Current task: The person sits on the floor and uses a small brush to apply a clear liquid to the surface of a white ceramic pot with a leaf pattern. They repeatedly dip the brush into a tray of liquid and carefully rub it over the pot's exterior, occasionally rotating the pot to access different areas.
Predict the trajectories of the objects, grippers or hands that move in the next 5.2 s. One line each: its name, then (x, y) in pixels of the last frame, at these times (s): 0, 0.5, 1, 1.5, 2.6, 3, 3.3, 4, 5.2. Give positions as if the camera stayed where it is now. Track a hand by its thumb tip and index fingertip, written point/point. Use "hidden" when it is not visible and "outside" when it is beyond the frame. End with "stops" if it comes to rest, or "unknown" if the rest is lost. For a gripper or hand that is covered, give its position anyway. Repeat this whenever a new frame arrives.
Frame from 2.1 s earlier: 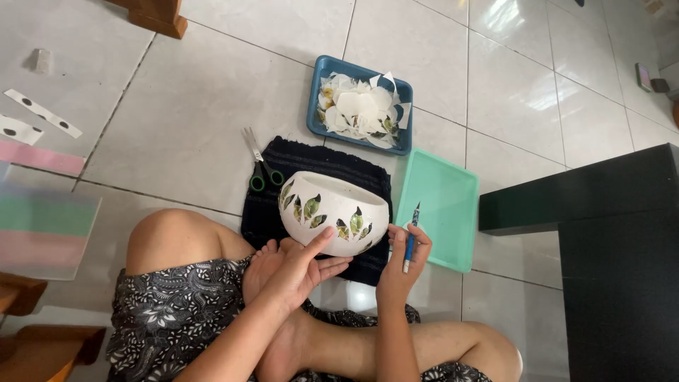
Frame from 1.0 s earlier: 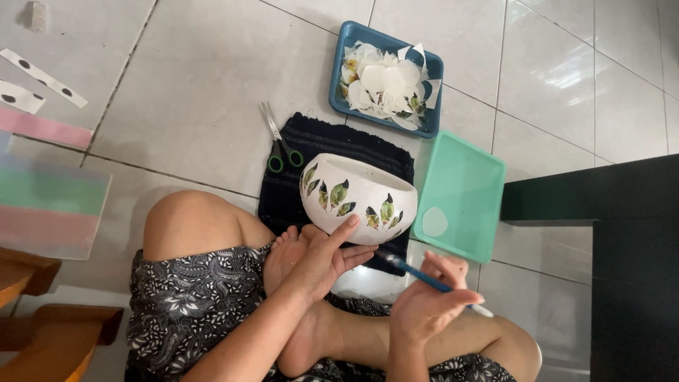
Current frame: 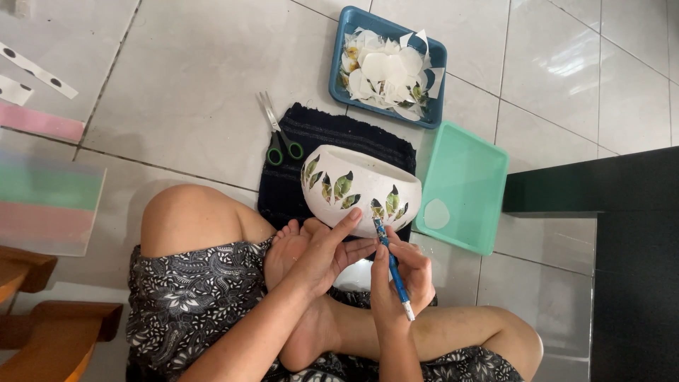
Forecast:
white ceramic pot with leaf pattern: (361, 191) (362, 178) (369, 181) (376, 186) (380, 177) (381, 179) (383, 179) (380, 177) (381, 174)
blue-handled craft knife: (394, 267) (405, 236) (419, 232) (433, 236) (460, 235) (428, 249) (412, 248) (404, 251) (432, 241)
left hand: (360, 214)/(371, 210) (363, 189)/(382, 194) (388, 183)/(373, 198) (386, 189)/(355, 196) (385, 184)/(364, 179) (384, 186)/(375, 183) (398, 177)/(355, 207) (393, 175)/(352, 204) (389, 165)/(346, 196)
right hand: (382, 248)/(390, 254) (392, 225)/(398, 211) (410, 222)/(413, 207) (408, 231)/(432, 206) (454, 220)/(455, 215) (415, 231)/(422, 229) (398, 231)/(409, 230) (394, 232)/(399, 234) (415, 235)/(422, 230)

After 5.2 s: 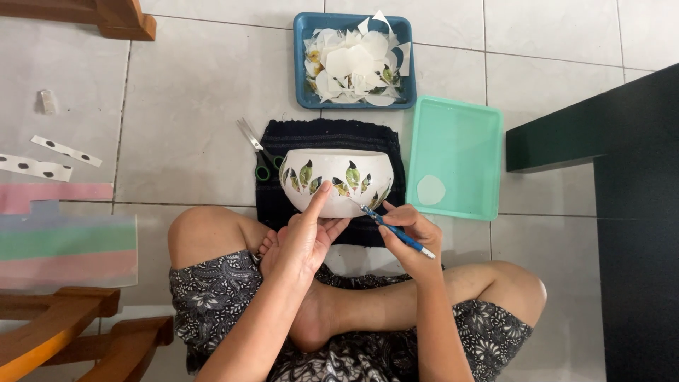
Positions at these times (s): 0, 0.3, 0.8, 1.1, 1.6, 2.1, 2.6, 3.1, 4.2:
blue-handled craft knife: (396, 230) (411, 234) (371, 202) (362, 185) (366, 169) (361, 217) (363, 214) (361, 212) (374, 196)
left hand: (329, 180)/(319, 203) (345, 187)/(324, 201) (326, 179)/(312, 193) (322, 175)/(317, 192) (326, 179)/(313, 194) (328, 176)/(314, 192) (327, 177)/(313, 192) (317, 185)/(320, 193) (332, 189)/(315, 196)
right hand: (380, 227)/(385, 222) (401, 225)/(401, 221) (345, 197)/(357, 194) (336, 187)/(351, 179) (346, 168)/(355, 164) (345, 206)/(350, 210) (343, 210)/(349, 210) (336, 208)/(356, 202) (337, 206)/(372, 190)

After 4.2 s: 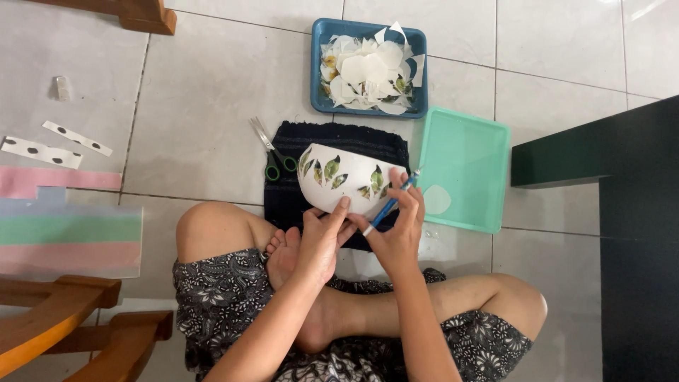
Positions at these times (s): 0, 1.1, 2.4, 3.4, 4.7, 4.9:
white ceramic pot with leaf pattern: (349, 181) (357, 166) (365, 168) (361, 170) (347, 203) (339, 207)
blue-handled craft knife: (390, 204) (403, 180) (402, 180) (398, 184) (425, 244) (424, 241)
left hand: (349, 195)/(328, 200) (351, 204)/(352, 187) (344, 148)/(331, 145) (371, 69)/(358, 82) (355, 238)/(349, 208) (340, 254)/(337, 205)
right hand: (352, 212)/(389, 197) (358, 196)/(396, 174) (362, 197)/(396, 174) (360, 199)/(389, 178) (402, 240)/(422, 233) (399, 240)/(419, 233)

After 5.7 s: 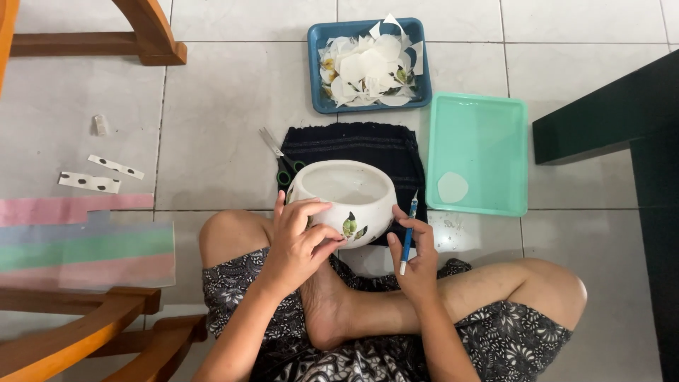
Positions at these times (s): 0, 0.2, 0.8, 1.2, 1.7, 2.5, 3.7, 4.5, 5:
white ceramic pot with leaf pattern: (342, 204) (345, 203) (348, 206) (347, 206) (347, 206) (344, 203) (311, 180) (318, 182) (321, 183)
blue-handled craft knife: (408, 236) (420, 236) (450, 238) (452, 233) (445, 229) (441, 242) (363, 204) stops
left hand: (345, 243)/(334, 239) (348, 235)/(342, 232) (376, 69)/(368, 49) (342, 95)/(358, 51) (343, 75)/(355, 79) (368, 192)/(350, 200) (297, 135)/(306, 147) (307, 140)/(306, 157) (317, 143)/(312, 160)
right hand: (388, 233)/(401, 223) (391, 233)/(402, 223) (398, 238)/(405, 224) (398, 237)/(403, 223) (398, 236)/(403, 223) (411, 230)/(423, 220) (423, 172)/(448, 164) (307, 209)/(333, 157) (315, 207)/(341, 157)

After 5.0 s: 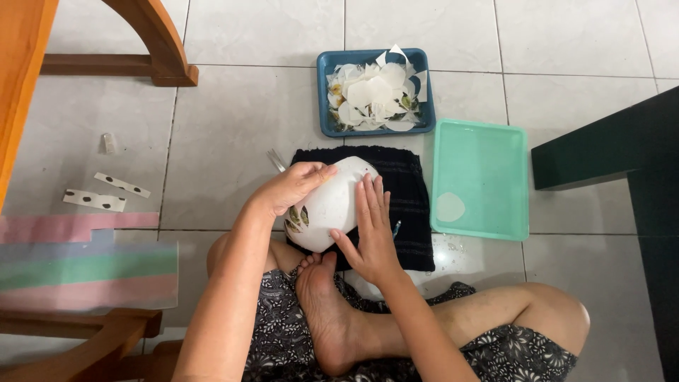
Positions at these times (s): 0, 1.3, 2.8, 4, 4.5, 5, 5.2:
white ceramic pot with leaf pattern: (331, 204) (347, 224) (346, 234) stops
blue-handled craft knife: (396, 229) (396, 229) (412, 230) (474, 248) (571, 264) (558, 263) (557, 261)
left hand: (330, 166)/(323, 182) (375, 216)/(362, 221) (356, 309)/(352, 288) (455, 279)/(452, 252) (428, 313)/(430, 318) (384, 287)/(388, 279) (371, 293)/(364, 292)
right hand: (330, 231)/(357, 182) (415, 229)/(417, 221) (434, 236)/(425, 224) (510, 245)/(501, 237) (537, 257)/(538, 254) (520, 250)/(519, 247) (515, 249)/(514, 246)

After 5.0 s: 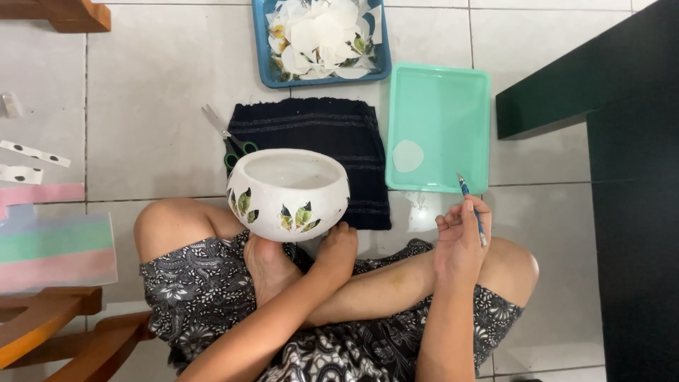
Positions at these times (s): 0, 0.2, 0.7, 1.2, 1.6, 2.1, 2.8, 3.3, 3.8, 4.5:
blue-handled craft knife: (473, 210) (470, 209) (465, 214) (462, 217) (447, 219) (335, 206) (299, 199) (314, 193) (324, 181) (320, 174)
left hand: (344, 247)/(347, 240) (331, 255)/(325, 254) (349, 223)/(333, 223) (350, 255)/(352, 248) (310, 263)/(299, 251) (281, 260)/(248, 236) (280, 225)/(235, 224) (299, 233)/(237, 227) (302, 234)/(232, 223) (293, 231)/(231, 225)
right hand: (470, 202)/(470, 199) (466, 201)/(465, 198) (460, 202)/(458, 200) (456, 202)/(453, 201) (444, 204)/(442, 203) (336, 207)/(342, 189) (301, 213)/(304, 193) (308, 213)/(316, 192) (309, 204)/(316, 189) (309, 194)/(313, 176)

